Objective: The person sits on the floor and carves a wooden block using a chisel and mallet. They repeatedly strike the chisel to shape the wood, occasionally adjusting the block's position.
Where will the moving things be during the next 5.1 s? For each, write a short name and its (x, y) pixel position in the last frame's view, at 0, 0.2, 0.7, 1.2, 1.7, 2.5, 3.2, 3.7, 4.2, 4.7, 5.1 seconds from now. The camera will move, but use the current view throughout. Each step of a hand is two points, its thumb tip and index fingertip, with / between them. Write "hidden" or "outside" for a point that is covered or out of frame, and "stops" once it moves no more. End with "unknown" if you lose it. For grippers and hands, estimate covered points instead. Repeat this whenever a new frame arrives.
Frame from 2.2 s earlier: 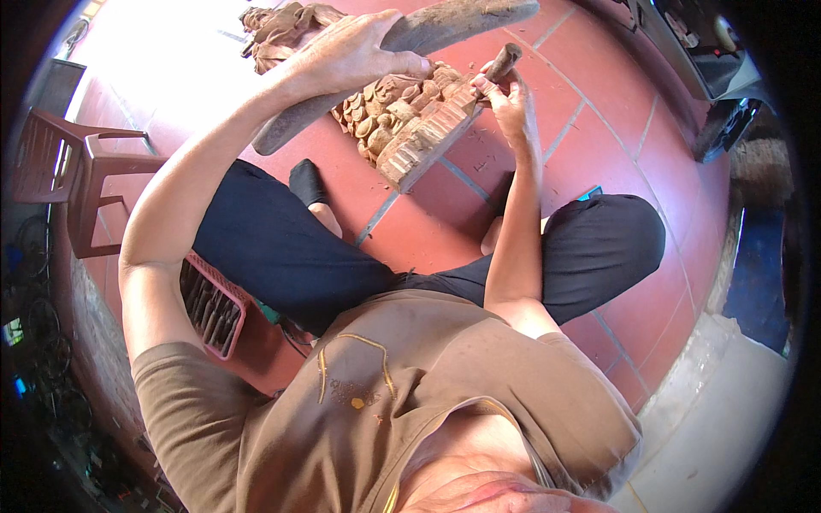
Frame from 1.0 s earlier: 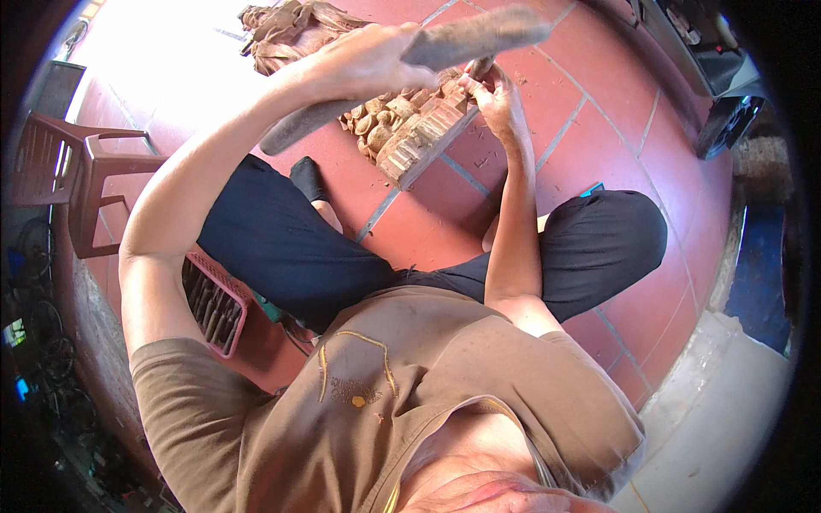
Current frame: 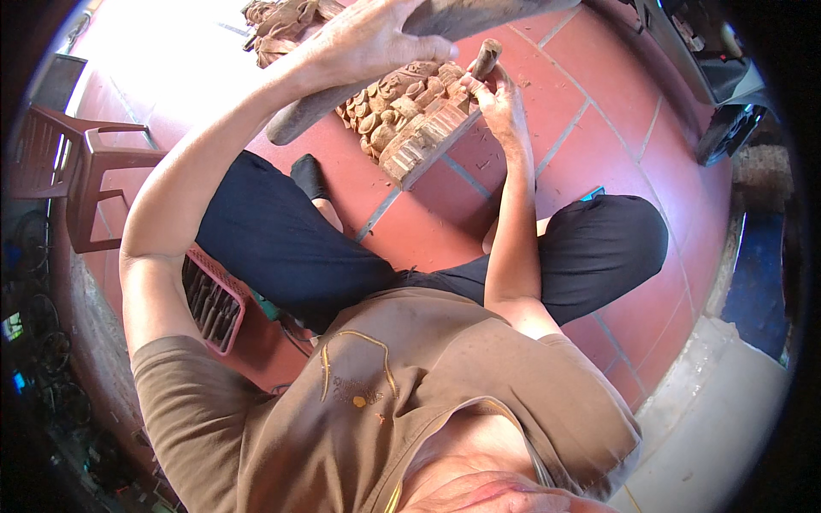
long wooden mallet stick: (404, 36) (409, 36) (398, 62) (410, 44) (405, 37) (405, 29) (403, 33) (394, 61) (391, 28) (391, 30) (396, 59)
left hand: (454, 50)/(411, 23) (460, 53)/(422, 14) (436, 80)/(409, 31) (448, 62)/(418, 17) (466, 52)/outside (451, 47)/(414, 16) (461, 45)/(427, 6) (429, 82)/(408, 29) (448, 46)/(399, 17) (452, 46)/(406, 16) (433, 82)/(407, 32)

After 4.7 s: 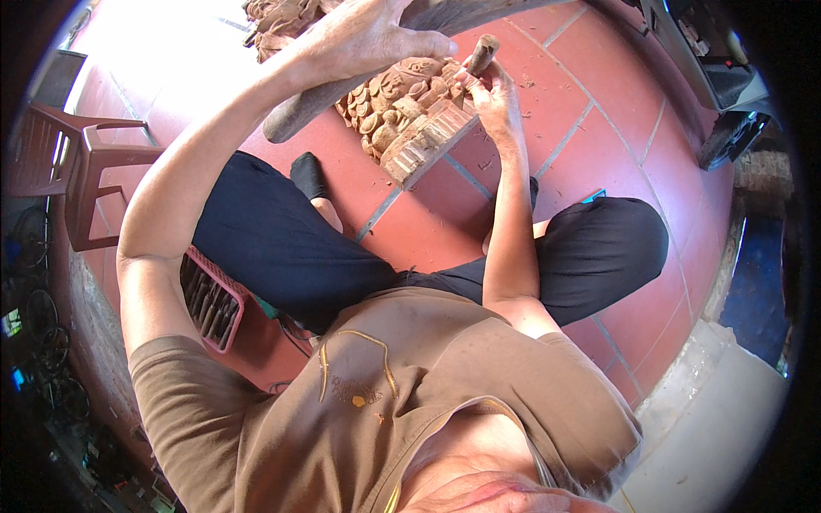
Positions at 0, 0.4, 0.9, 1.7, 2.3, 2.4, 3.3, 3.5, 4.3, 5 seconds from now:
long wooden mallet stick: (398, 31) (401, 59) (403, 61) (402, 33) (395, 27) (410, 34) (423, 48) (415, 60) (409, 43) (403, 32)
left hand: (461, 49)/(413, 16) (439, 84)/(413, 31) (450, 76)/(421, 31) (472, 40)/(430, 9) (474, 28)/(432, 0) (464, 55)/(433, 15) (465, 77)/(436, 27) (455, 82)/(436, 33) (457, 58)/(434, 16) (479, 32)/outside
right hand: (460, 73)/(464, 68) (456, 74)/(462, 70) (459, 75)/(464, 70) (471, 71)/(475, 65) (465, 70)/(470, 66) (466, 70)/(470, 65) (474, 71)/(476, 69) stops

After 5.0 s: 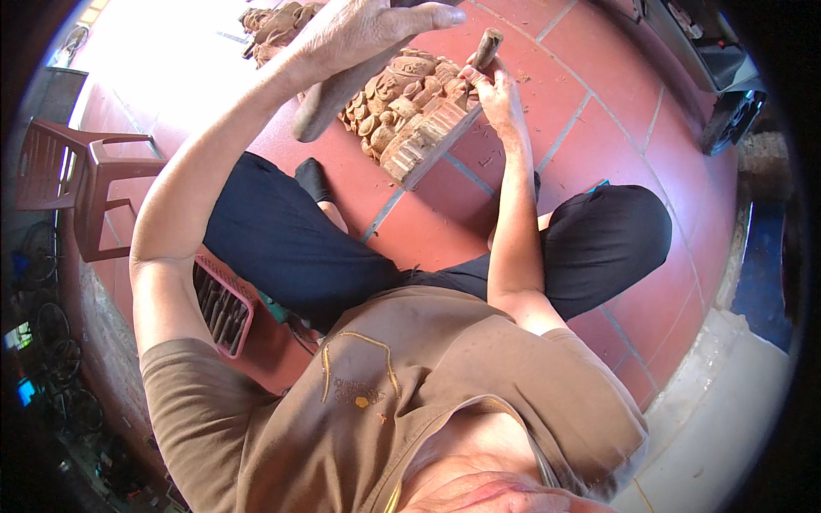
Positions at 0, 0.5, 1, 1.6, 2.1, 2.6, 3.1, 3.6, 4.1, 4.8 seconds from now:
long wooden mallet stick: (387, 33) (383, 42) (368, 39) (330, 52) (380, 148) (388, 166) (396, 168) (393, 169) (398, 171) (390, 172)
wood-handled chisel: (478, 64) (487, 58) (482, 55) (492, 57) (486, 56) (493, 65) (493, 65) (507, 68) (500, 67) (482, 58)
left hand: (458, 26)/outside (439, 58)/(419, 24) (431, 48)/(404, 30) outside/(389, 13) (387, 122)/(388, 132) (390, 135)/(401, 147) (401, 141)/(409, 153) (399, 142)/(406, 154) (403, 143)/(411, 156) (394, 143)/(400, 155)
right hand: (465, 68)/(469, 65) (476, 59)/(475, 60) (473, 56)/(472, 60) (483, 57)/(481, 58) (476, 57)/(472, 61) (490, 60)/(484, 67) (487, 60)/(485, 65) (502, 61)/(497, 66) (497, 59)/(493, 64) (480, 44)/(479, 54)

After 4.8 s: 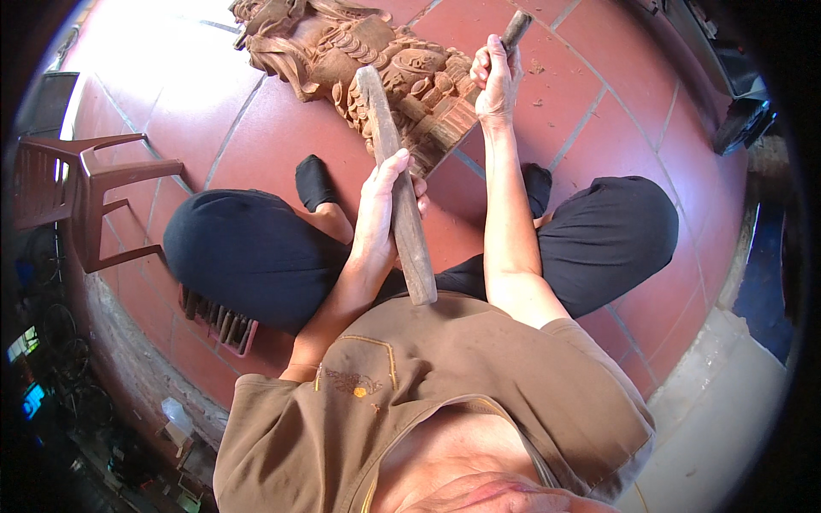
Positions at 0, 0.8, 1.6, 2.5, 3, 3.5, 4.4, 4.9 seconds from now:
wood-handled chisel: (498, 54) (507, 66) (501, 65) (554, 82) (503, 59) (536, 67) (518, 69) (547, 75)
left hand: (402, 153)/(407, 164) (415, 154)/(419, 164) (415, 153)/(417, 160) (409, 154)/(409, 166) (419, 156)/(418, 167) (404, 154)/(413, 163) (419, 155)/(425, 164) (418, 155)/(424, 164)
right hand: (496, 38)/(494, 48) (506, 46)/(504, 60) (498, 42)/(502, 49) (561, 67)/(551, 73) (502, 48)/(497, 56) (540, 56)/(531, 60) (508, 58)/(513, 59) (540, 59)/(542, 62)

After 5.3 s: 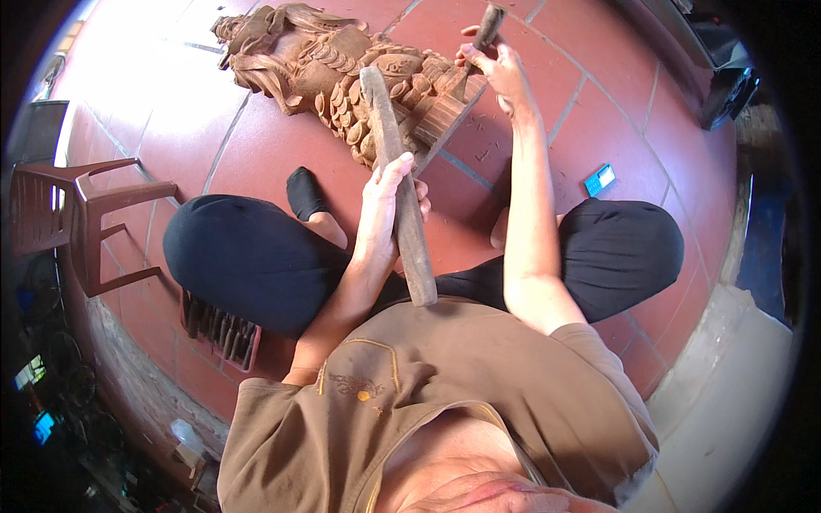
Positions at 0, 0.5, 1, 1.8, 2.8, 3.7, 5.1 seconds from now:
long wooden mallet stick: (399, 183) (380, 153) (347, 37) (383, 27) (386, 23) (366, 20) (385, 40)
left hand: (404, 157)/(406, 166) (404, 157)/(392, 156) (421, 24)/(392, 16) (458, 21)/outside (460, 33)/outside (452, 20)/outside (432, 56)/(405, 9)
right hand: (458, 46)/(461, 35) (455, 44)/(455, 37) (473, 50)/(473, 43) (474, 58)/(475, 49) (462, 61)/(466, 51) (458, 63)/(462, 48) (465, 64)/(465, 46)

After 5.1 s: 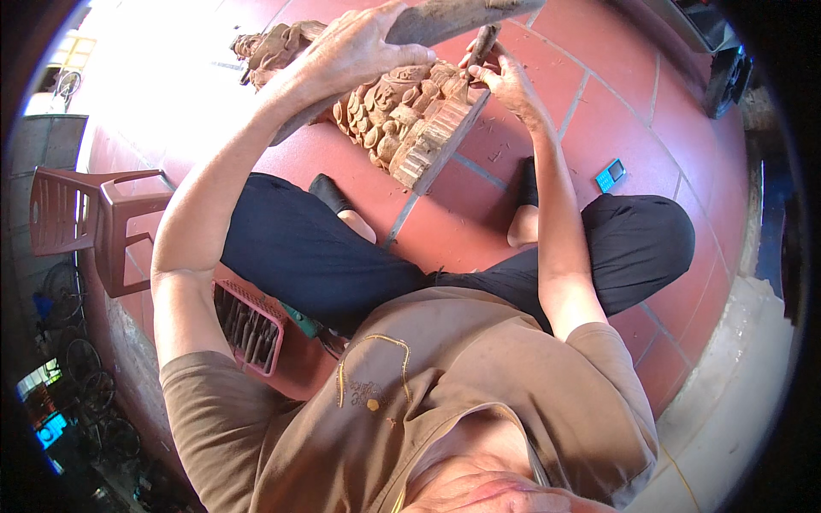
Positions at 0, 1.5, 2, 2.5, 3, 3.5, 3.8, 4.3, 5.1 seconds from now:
long wooden mallet stick: (387, 46) (375, 34) (368, 33) (366, 41) (371, 34) (372, 37) (390, 53) (389, 50) (377, 47)
wood-handled chisel: (476, 56) (464, 50) (458, 53) (452, 52) (475, 54) (468, 53) (470, 57) (473, 54) (499, 54)
left hand: (430, 57)/(403, 18) (425, 43)/(395, 12) (426, 42)/(400, 3) (421, 50)/(394, 8) (436, 33)/outside (431, 40)/(401, 2) (422, 66)/(400, 21) (431, 64)/(404, 18) (422, 61)/(396, 17)
right hand: (466, 66)/(464, 49) (449, 64)/(450, 55) (442, 68)/(444, 60) (443, 70)/(445, 60) (462, 68)/(461, 58) (456, 70)/(455, 57) (458, 71)/(457, 59) (462, 69)/(463, 58) (489, 66)/(488, 55)

